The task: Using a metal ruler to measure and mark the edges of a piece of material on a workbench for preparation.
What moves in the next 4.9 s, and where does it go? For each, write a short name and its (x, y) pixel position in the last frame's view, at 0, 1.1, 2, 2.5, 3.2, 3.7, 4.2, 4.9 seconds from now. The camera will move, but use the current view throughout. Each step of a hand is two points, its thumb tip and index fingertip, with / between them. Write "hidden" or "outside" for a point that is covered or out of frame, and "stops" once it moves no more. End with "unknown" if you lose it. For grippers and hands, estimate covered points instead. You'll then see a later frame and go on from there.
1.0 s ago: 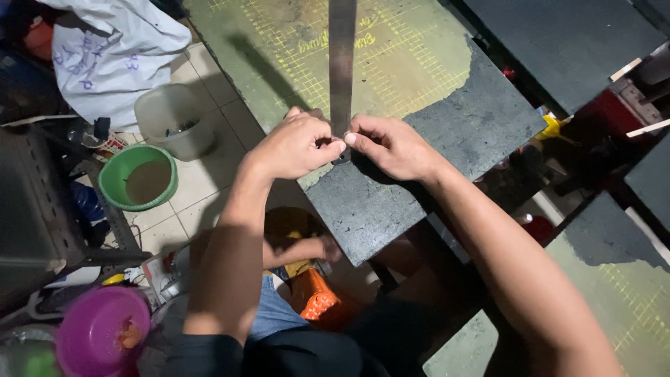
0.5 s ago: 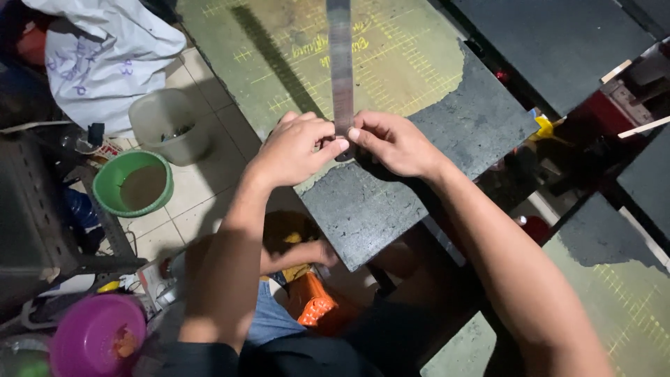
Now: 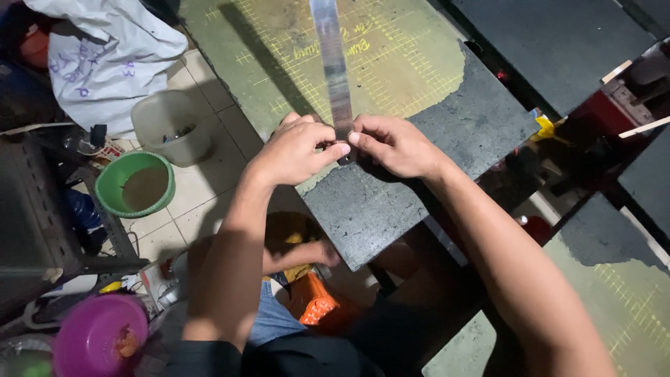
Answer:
left hand: (349, 150)/(323, 160) (343, 151)/(320, 160) (339, 151)/(321, 158) (340, 150)/(322, 154) (346, 146)/(331, 152) (345, 149)/(329, 159) (343, 148)/(328, 158) (340, 138)/(335, 147)
right hand: (349, 137)/(350, 146) (345, 139)/(349, 147) (345, 144)/(349, 150) (345, 141)/(348, 151) (352, 136)/(350, 144) (350, 140)/(349, 150) (355, 139)/(356, 149) (355, 119)/(354, 137)

